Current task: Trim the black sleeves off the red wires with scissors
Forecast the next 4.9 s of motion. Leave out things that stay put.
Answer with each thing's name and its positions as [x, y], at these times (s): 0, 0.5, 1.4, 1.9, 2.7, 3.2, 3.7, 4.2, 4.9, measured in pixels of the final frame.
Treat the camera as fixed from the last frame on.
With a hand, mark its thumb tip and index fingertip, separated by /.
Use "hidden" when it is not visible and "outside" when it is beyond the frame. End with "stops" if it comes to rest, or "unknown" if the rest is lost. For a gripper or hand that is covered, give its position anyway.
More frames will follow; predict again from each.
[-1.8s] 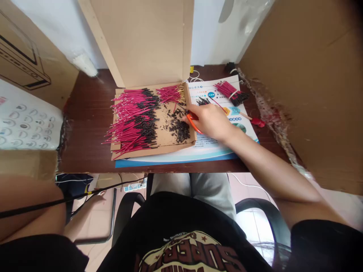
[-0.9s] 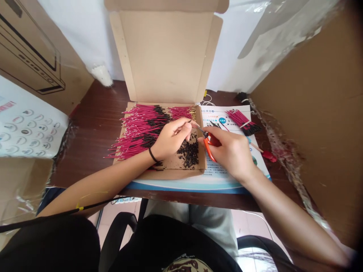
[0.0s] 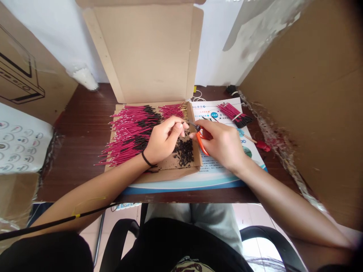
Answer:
left hand: [185, 124]/[187, 129] [189, 127]/[184, 129] [189, 129]/[185, 129] [193, 129]/[187, 130] [191, 128]/[185, 126] [191, 131]/[186, 128] [189, 128]/[184, 125] [189, 125]/[187, 126] [191, 128]/[188, 129]
right hand: [191, 133]/[194, 124] [192, 134]/[193, 127] [191, 135]/[192, 126] [199, 132]/[196, 129] [195, 132]/[194, 123] [193, 133]/[192, 129] [198, 129]/[195, 123] [196, 131]/[194, 123] [191, 135]/[192, 127]

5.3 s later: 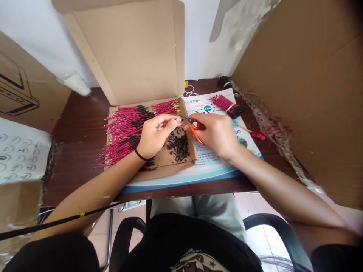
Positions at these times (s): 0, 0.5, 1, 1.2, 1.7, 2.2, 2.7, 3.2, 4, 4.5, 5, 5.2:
orange-handled scissors: [193, 127] [192, 129] [192, 126] [197, 126] [198, 134] [202, 128] [200, 131] [196, 128] [197, 130] [206, 116] [203, 118] [199, 123]
red wire with black sleeve: [178, 119] [175, 121] [177, 119] [183, 136] [182, 130] [184, 127] [181, 128] [180, 126] [179, 124] [166, 109] hidden hidden
left hand: [180, 121]/[180, 120] [182, 122]/[181, 124] [180, 122]/[182, 120] [184, 128]/[181, 125] [183, 129]/[185, 131] [180, 123]/[184, 129] [182, 123]/[181, 129] [182, 125]/[181, 132] [181, 123]/[181, 130] [161, 112]/[167, 111] [141, 143]/[139, 139] [137, 143]/[134, 141]
right hand: [187, 124]/[188, 122] [186, 128]/[185, 120] [186, 124]/[185, 114] [184, 126]/[181, 112] [183, 148]/[175, 130] [183, 135]/[179, 124] [182, 135]/[177, 125] [183, 136]/[178, 124] [183, 134]/[177, 125] [205, 114]/[199, 106] [205, 116]/[206, 115] [201, 120]/[199, 118]

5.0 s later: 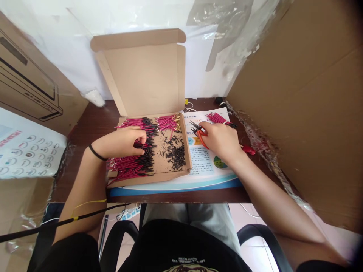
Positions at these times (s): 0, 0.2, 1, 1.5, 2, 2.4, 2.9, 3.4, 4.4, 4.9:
orange-handled scissors: [199, 132] [196, 136] [196, 138] [194, 139] [190, 144] [188, 145] [189, 146] [189, 145] [189, 140] [197, 136]
red wire with black sleeve: hidden [139, 145] [137, 138] [180, 140] [175, 137] [174, 138] [175, 141] [174, 138] [173, 136] [179, 145]
open cardboard box of wires: [151, 116] [151, 116] [151, 116] [151, 116] [151, 116] [151, 116] [151, 116] [151, 116] [151, 116] [160, 115]
left hand: [144, 150]/[142, 147] [140, 150]/[138, 149] [145, 132]/[141, 135] [179, 137]/[180, 138] [177, 136]/[175, 138] [179, 137]/[177, 139] [179, 140]/[180, 143] [178, 137]/[178, 140] [176, 134]/[175, 137] [182, 144]/[180, 145]
right hand: [201, 131]/[202, 130] [197, 134]/[196, 132] [197, 136]/[194, 134] [192, 135]/[188, 128] [185, 142]/[183, 133] [183, 142]/[182, 135] [184, 143]/[183, 138] [185, 142]/[183, 135] [184, 139]/[188, 136] [198, 132]/[193, 127]

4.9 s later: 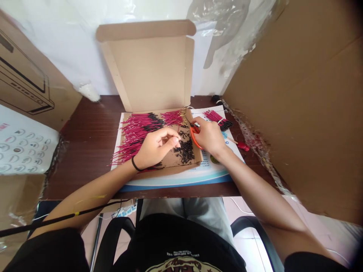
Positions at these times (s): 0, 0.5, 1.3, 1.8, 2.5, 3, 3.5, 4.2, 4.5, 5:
orange-handled scissors: [194, 132] [199, 131] [201, 130] [207, 127] [209, 128] [205, 127] [207, 124] [200, 128] [200, 128] [207, 126]
small bunch of loose red wires: hidden hidden hidden [203, 133] [203, 127] [203, 132] [206, 130] [203, 130] [204, 129] [205, 122]
right hand: [195, 129]/[191, 123] [194, 127]/[194, 119] [195, 127]/[200, 131] [196, 124]/[200, 127] [199, 123]/[203, 126] [198, 121]/[199, 119] [203, 126]/[206, 116] [206, 125]/[204, 119] [210, 126]/[207, 118] [208, 122]/[211, 117]

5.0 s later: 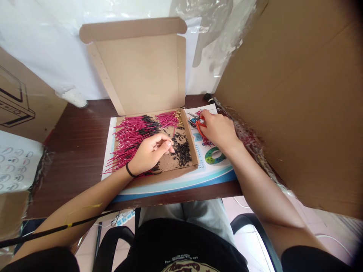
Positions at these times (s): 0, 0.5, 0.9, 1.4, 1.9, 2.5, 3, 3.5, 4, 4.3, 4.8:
orange-handled scissors: [200, 126] [182, 145] stops
left hand: [173, 142]/[172, 145] [171, 138]/[167, 139] [171, 138]/[167, 140] [170, 141]/[169, 143] [169, 137]/[168, 139] [169, 139]/[169, 142] [168, 137]/[168, 138] stops
right hand: [201, 123]/[204, 117] [174, 142]/[177, 133] [173, 145]/[175, 136] [177, 142]/[179, 141] [175, 142]/[175, 135] [179, 141]/[182, 142] [176, 142]/[176, 136] [174, 143]/[177, 139] [179, 141]/[181, 143] [178, 139]/[176, 135] [176, 142]/[177, 137]

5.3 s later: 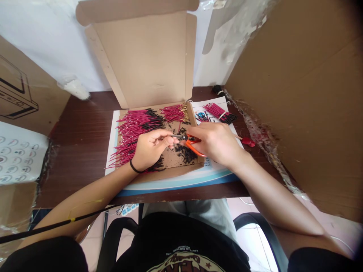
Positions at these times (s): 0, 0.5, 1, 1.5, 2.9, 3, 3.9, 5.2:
red wire with black sleeve: [172, 138] [171, 134] [172, 135] [171, 133] [174, 148] [175, 149] [170, 145] [169, 148]
right hand: [186, 138]/[189, 139] [182, 139]/[183, 132] [183, 138]/[187, 137] [178, 138]/[175, 127] [173, 151]/[168, 123] [173, 151]/[168, 124] [178, 138]/[176, 127] [181, 141]/[177, 139]

